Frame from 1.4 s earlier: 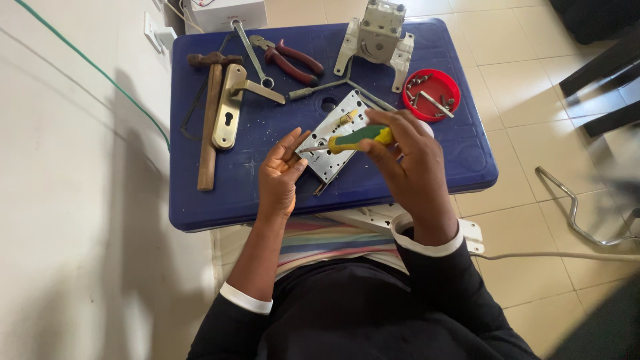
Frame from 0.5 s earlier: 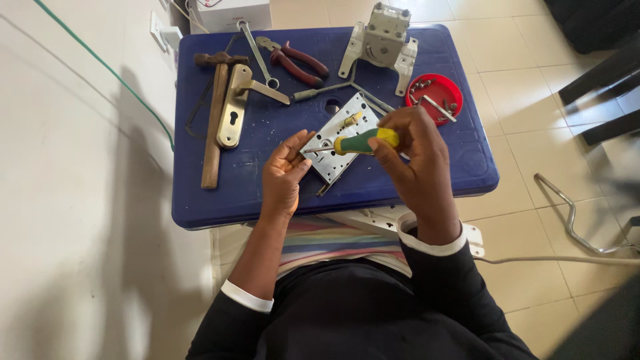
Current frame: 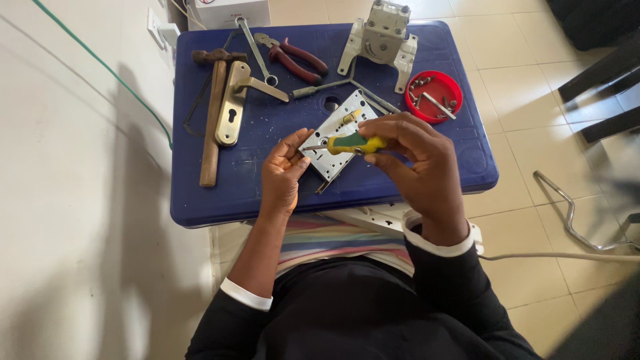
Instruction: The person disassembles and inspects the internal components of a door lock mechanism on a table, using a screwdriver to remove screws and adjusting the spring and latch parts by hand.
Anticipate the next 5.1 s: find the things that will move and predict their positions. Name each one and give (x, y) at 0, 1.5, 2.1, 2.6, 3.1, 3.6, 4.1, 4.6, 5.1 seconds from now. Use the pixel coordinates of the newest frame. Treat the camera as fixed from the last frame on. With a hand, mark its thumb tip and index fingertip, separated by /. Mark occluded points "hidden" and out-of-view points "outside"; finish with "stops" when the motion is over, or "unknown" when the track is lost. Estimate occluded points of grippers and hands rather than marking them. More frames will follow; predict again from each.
green and yellow screwdriver: (348, 144) (346, 131) (343, 202) (366, 228) (393, 259) (510, 123) (455, 125) (443, 111) (443, 102)
left hand: (309, 159)/(305, 131) (319, 163)/(302, 127) (317, 162)/(299, 126) (309, 159)/(292, 125) (309, 154)/(295, 121) (306, 151)/(295, 116) (311, 147)/(301, 117) stops
right hand: (363, 158)/(363, 130) (343, 138)/(360, 114) (339, 219)/(343, 194) unknown

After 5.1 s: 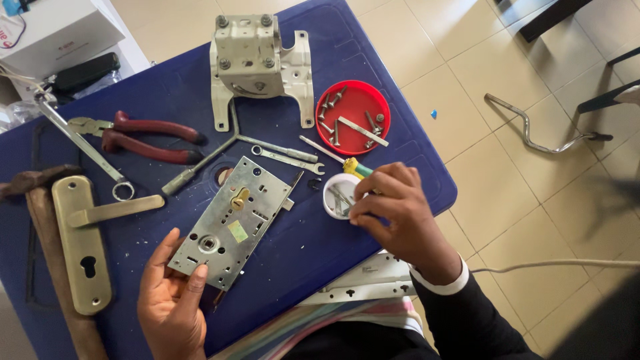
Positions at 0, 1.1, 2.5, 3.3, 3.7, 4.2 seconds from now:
green and yellow screwdriver: (354, 167) (301, 170) stops
silver mortise lock body: (231, 222) (226, 228) stops
left hand: (205, 268)/(176, 236) (198, 276)/(174, 239) (199, 282)/(176, 246) stops
right hand: (353, 220)/(358, 216) (322, 214)/(320, 212) (324, 207)/(319, 203) (323, 215)/(318, 214) stops

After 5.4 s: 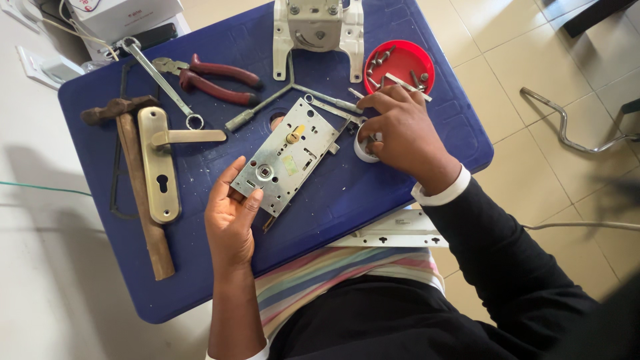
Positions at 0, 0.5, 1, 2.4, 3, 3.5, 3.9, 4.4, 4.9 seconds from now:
silver mortise lock body: (285, 156) (285, 157) (280, 159) (275, 159) stops
small screw: hidden hidden (276, 207) (263, 218) stops
left hand: (261, 191)/(242, 161) (259, 192)/(242, 162) (253, 198)/(233, 165) (257, 213)/(221, 178) stops
right hand: (370, 151)/(363, 143) (369, 143)/(365, 139) (284, 209)/(280, 201) (273, 217)/(269, 212) (270, 216)/(269, 211) (270, 219)/(268, 211) (268, 221)/(263, 216) (269, 216)/(267, 212) (268, 218)/(268, 212)

